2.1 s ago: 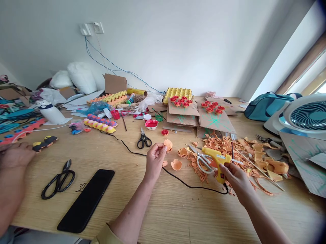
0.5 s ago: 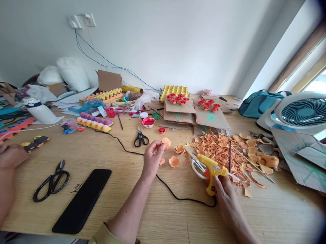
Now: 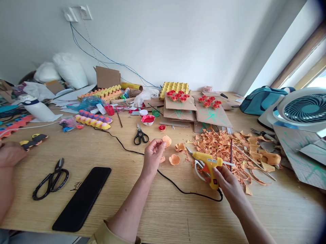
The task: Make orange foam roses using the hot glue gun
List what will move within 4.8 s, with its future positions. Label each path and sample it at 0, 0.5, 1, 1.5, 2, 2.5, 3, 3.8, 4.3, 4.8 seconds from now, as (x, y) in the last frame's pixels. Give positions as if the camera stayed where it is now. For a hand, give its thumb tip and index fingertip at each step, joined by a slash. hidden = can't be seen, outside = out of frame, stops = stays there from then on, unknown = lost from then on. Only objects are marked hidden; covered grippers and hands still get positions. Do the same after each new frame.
yellow hot glue gun: (209, 165) (209, 164) (206, 169) (207, 179) stops
orange foam petal cup: (167, 141) (168, 141) (174, 145) (188, 156) (190, 157) (199, 153) (200, 153) (199, 154) (192, 158) (191, 159)
orange foam petal cup: (174, 159) (174, 159) (174, 159) (175, 160) (175, 161) (180, 159) (182, 160) (186, 159) stops
white-handled scissors: (200, 169) (198, 162) stops
left hand: (166, 142)/(166, 145) (167, 143)/(166, 146) (173, 147)/(172, 150) (187, 163)/(187, 159) (178, 165)/(176, 153) (182, 164)/(185, 150) (190, 170)/(187, 153) (187, 160)/(190, 153) stops
right hand: (211, 166)/(211, 172) (210, 166)/(208, 171) (213, 171)/(219, 182) (191, 156)/(197, 167) (195, 156)/(200, 167) (203, 153)/(206, 163) (205, 152)/(208, 165) (203, 153)/(205, 166) (197, 157)/(203, 170) (195, 158)/(201, 171)

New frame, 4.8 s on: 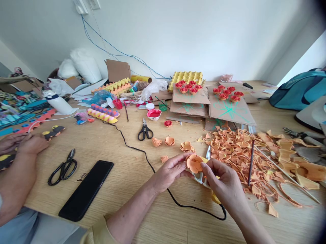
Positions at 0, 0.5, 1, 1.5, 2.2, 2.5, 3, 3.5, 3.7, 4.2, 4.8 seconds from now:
orange foam petal cup: (196, 163) (195, 164) (194, 163) (193, 166) (184, 167) (187, 170) stops
orange foam petal cup: (192, 164) (193, 164) (192, 164) (193, 168) (184, 168) (187, 171) stops
left hand: (190, 164)/(197, 155) (190, 164)/(197, 155) (193, 167)/(196, 155) (197, 173)/(198, 159) (188, 164)/(193, 163) (190, 169)/(195, 168) (186, 169)/(192, 169) (186, 167)/(189, 167) (186, 168)/(191, 168) (184, 170)/(195, 169) (183, 167)/(194, 167)
right hand: (201, 163)/(208, 179) (200, 163)/(207, 179) (199, 163)/(204, 175) (200, 161)/(201, 168) (198, 165)/(199, 171) (192, 169)/(193, 170) (192, 170)/(190, 170) (191, 170)/(189, 171) (190, 171)/(189, 171) (191, 169)/(188, 170) (192, 169)/(190, 172)

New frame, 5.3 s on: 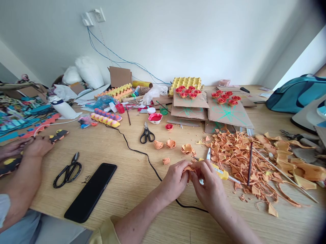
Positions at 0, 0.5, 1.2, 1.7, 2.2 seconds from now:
yellow hot glue gun: (219, 172) (219, 172) (219, 172) (219, 172) (213, 177)
orange foam petal cup: (190, 169) (190, 170) (192, 170) (184, 166) (183, 170)
left hand: (186, 172)/(196, 173) (187, 173)/(197, 169) (188, 172)/(198, 172) (177, 163)/(183, 162) (177, 163)/(182, 163)
right hand: (194, 170)/(192, 173) (196, 170)/(193, 172) (194, 170)/(192, 174) (216, 171)/(219, 169) (213, 181)/(225, 182)

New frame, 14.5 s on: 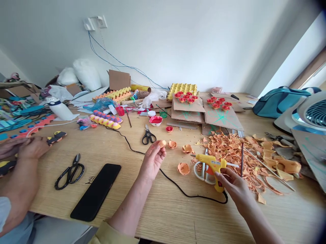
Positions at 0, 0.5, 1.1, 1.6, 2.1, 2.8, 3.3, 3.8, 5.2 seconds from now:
small orange foam rose bud: (162, 144) (177, 155) (183, 165) (193, 163) (185, 168) (184, 171) stops
left hand: (161, 145)/(160, 142) (177, 155)/(175, 151) (189, 171)/(184, 162) (189, 178)/(185, 158) (185, 177)/(187, 166) (185, 178)/(187, 168) stops
right hand: (215, 172)/(215, 173) (214, 172)/(220, 170) (189, 166)/(184, 165) (194, 165)/(189, 162) (190, 168)/(183, 166) (188, 171)/(182, 172) (186, 171)/(183, 174) (186, 172)/(181, 172) (187, 172)/(183, 168)

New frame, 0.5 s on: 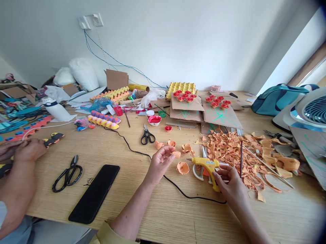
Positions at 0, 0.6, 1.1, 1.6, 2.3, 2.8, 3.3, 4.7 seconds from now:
small orange foam rose bud: (176, 155) (182, 165) (192, 162) (185, 167) (184, 171) stops
left hand: (176, 155)/(174, 151) (188, 171)/(183, 162) (188, 177)/(184, 158) (184, 177)/(186, 166) (184, 177)/(186, 168) stops
right hand: (213, 171)/(219, 169) (188, 166)/(184, 165) (194, 165)/(188, 161) (189, 168)/(182, 165) (187, 171)/(182, 172) (186, 171)/(182, 174) (185, 172)/(181, 172) (186, 172)/(182, 168)

